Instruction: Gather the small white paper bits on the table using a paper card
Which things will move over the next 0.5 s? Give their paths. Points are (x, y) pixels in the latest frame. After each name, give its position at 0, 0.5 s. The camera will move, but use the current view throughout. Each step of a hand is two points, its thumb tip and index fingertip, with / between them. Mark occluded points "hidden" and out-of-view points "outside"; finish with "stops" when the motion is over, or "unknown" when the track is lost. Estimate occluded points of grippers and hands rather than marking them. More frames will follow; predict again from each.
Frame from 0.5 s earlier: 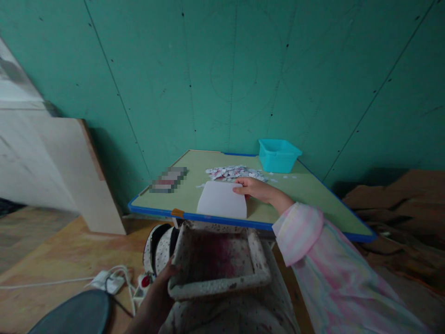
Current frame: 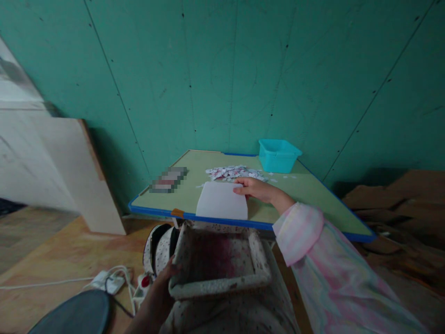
white paper card: (222, 200) (250, 159)
right hand: (232, 192)/(234, 191) (260, 157)/(262, 158)

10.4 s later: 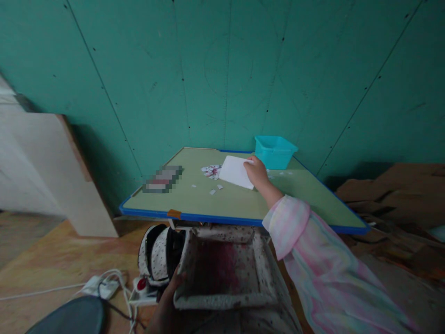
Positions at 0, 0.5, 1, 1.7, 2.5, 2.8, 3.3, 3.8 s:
white paper card: (237, 172) (208, 175) (217, 176) (217, 180) (213, 191) (214, 192) (221, 176) (241, 174)
speckled rectangular bin: (224, 268) (224, 268) (223, 268) (223, 268) (222, 267) (214, 260) (217, 259) (226, 267)
pile of small white paper bits: (213, 173) (242, 172) (257, 176) (260, 176) (222, 170) (222, 170) (218, 171) (215, 173)
left hand: (189, 268)/(199, 262) (189, 268)/(198, 259) (189, 269)/(202, 261) (189, 268)/(196, 269) (183, 272)/(184, 260) (175, 266)/(175, 258) (177, 267)/(175, 269) (185, 269)/(182, 271)
right hand: (245, 163)/(244, 162) (219, 172)/(215, 170) (227, 170)/(224, 168) (226, 172)/(225, 170) (220, 181)/(218, 176) (223, 180)/(221, 176) (231, 168)/(231, 166) (248, 165)/(247, 164)

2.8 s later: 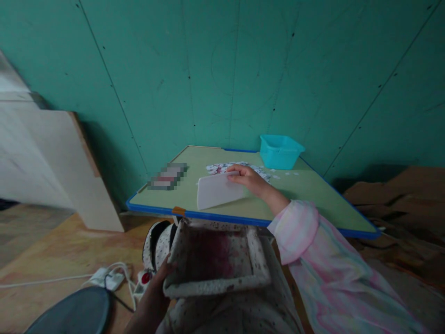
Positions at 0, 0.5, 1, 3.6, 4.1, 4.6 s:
white paper card: (219, 190) (225, 175) (246, 174) (234, 181) (232, 183) (231, 191)
speckled rectangular bin: (217, 259) (221, 258) (229, 266) (217, 260) (221, 259) (223, 253)
pile of small white paper bits: (227, 169) (223, 170) (219, 172) (228, 164) (238, 165) (238, 165)
left hand: (178, 263)/(179, 255) (181, 264)/(178, 266) (189, 266)/(186, 268) (180, 265)/(181, 262) (185, 258)/(186, 253) (185, 254)/(187, 246)
right hand: (228, 179)/(225, 174) (236, 167)/(236, 165) (254, 165)/(252, 163) (244, 172)/(243, 171) (242, 175)/(240, 174) (239, 182)/(237, 181)

